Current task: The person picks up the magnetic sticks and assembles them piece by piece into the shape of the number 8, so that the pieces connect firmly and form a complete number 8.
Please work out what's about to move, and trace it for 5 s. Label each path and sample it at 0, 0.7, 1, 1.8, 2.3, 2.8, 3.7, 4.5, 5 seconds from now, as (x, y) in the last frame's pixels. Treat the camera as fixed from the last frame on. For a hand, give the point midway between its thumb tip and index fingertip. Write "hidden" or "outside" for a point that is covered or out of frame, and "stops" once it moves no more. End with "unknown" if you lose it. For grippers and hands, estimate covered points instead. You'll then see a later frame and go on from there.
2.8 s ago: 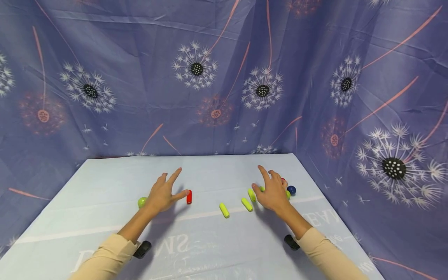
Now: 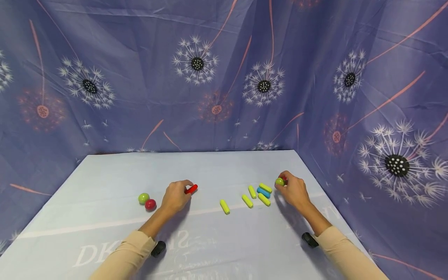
red magnetic stick: (192, 190) (198, 187) (200, 188) (205, 188) stops
green magnetic ball: (279, 183) (243, 178) (232, 181) (220, 186) (217, 186) stops
left hand: (189, 192) (194, 189) (195, 190) (201, 190) (203, 190) (199, 188) (156, 195) (151, 208) (155, 207)
right hand: (280, 183) (240, 179) (229, 182) (217, 187) stops

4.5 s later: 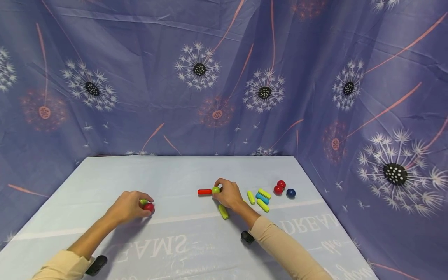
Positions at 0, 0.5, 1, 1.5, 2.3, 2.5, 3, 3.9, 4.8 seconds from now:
red magnetic ball: (149, 208) (152, 205) (173, 197) (186, 192) (194, 192) (193, 193) (197, 192) stops
left hand: (149, 211) (153, 210) (174, 201) (188, 194) (194, 194) (193, 192) stops
right hand: (213, 192) (213, 192) (213, 192) (213, 192) (213, 192) (213, 192) (216, 191) (220, 191) (219, 213)

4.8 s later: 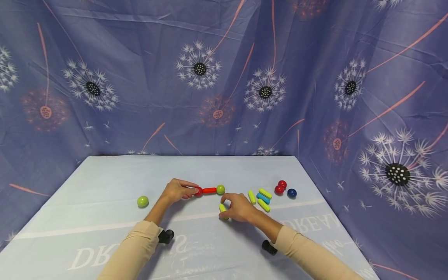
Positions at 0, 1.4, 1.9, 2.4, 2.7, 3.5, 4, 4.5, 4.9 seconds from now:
yellow-green magnetic stick: (223, 211) (212, 203) (207, 202) (204, 202) (203, 201) (200, 201) stops
right hand: (220, 213) (211, 203) (206, 204) (202, 203) (202, 200) (199, 204) (198, 204) (197, 205) (202, 196)

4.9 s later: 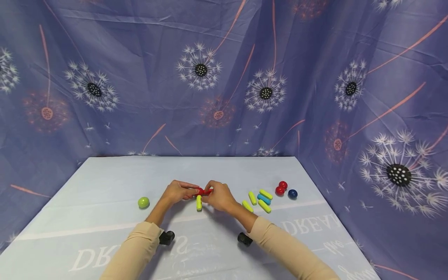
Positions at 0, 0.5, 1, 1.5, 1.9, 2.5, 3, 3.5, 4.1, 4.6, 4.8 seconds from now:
left hand: (197, 190) (197, 191) (197, 191) (197, 190) (196, 190) (176, 185) (159, 187) (150, 190) (142, 198) (144, 202) (143, 203)
right hand: (203, 197) (206, 183) (201, 189) (199, 192) stops

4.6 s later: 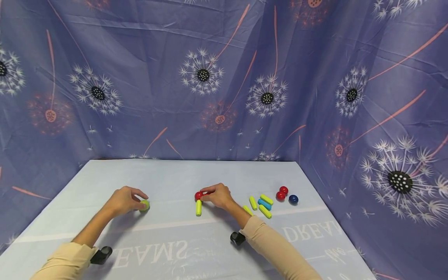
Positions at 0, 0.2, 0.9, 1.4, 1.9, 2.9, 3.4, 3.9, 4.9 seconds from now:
green magnetic ball: (144, 205) (144, 205) (156, 204) (175, 211) (189, 216) (198, 217) stops
left hand: (144, 205) (143, 207) (155, 205) (175, 213) (190, 219) (198, 221) stops
right hand: (200, 197) (200, 197) (200, 196) (200, 196) (200, 196) (200, 196) (200, 197) (199, 196) (226, 188)

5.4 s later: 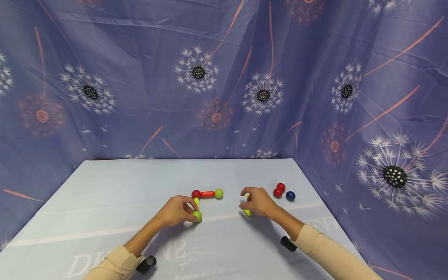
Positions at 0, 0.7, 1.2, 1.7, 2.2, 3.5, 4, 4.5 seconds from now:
yellow-green magnetic stick: (246, 211) (246, 209) (239, 211) (223, 212) (213, 215) stops
right hand: (241, 204) (246, 213) (241, 214) (224, 215) (215, 217) (210, 218) (211, 217) (231, 203)

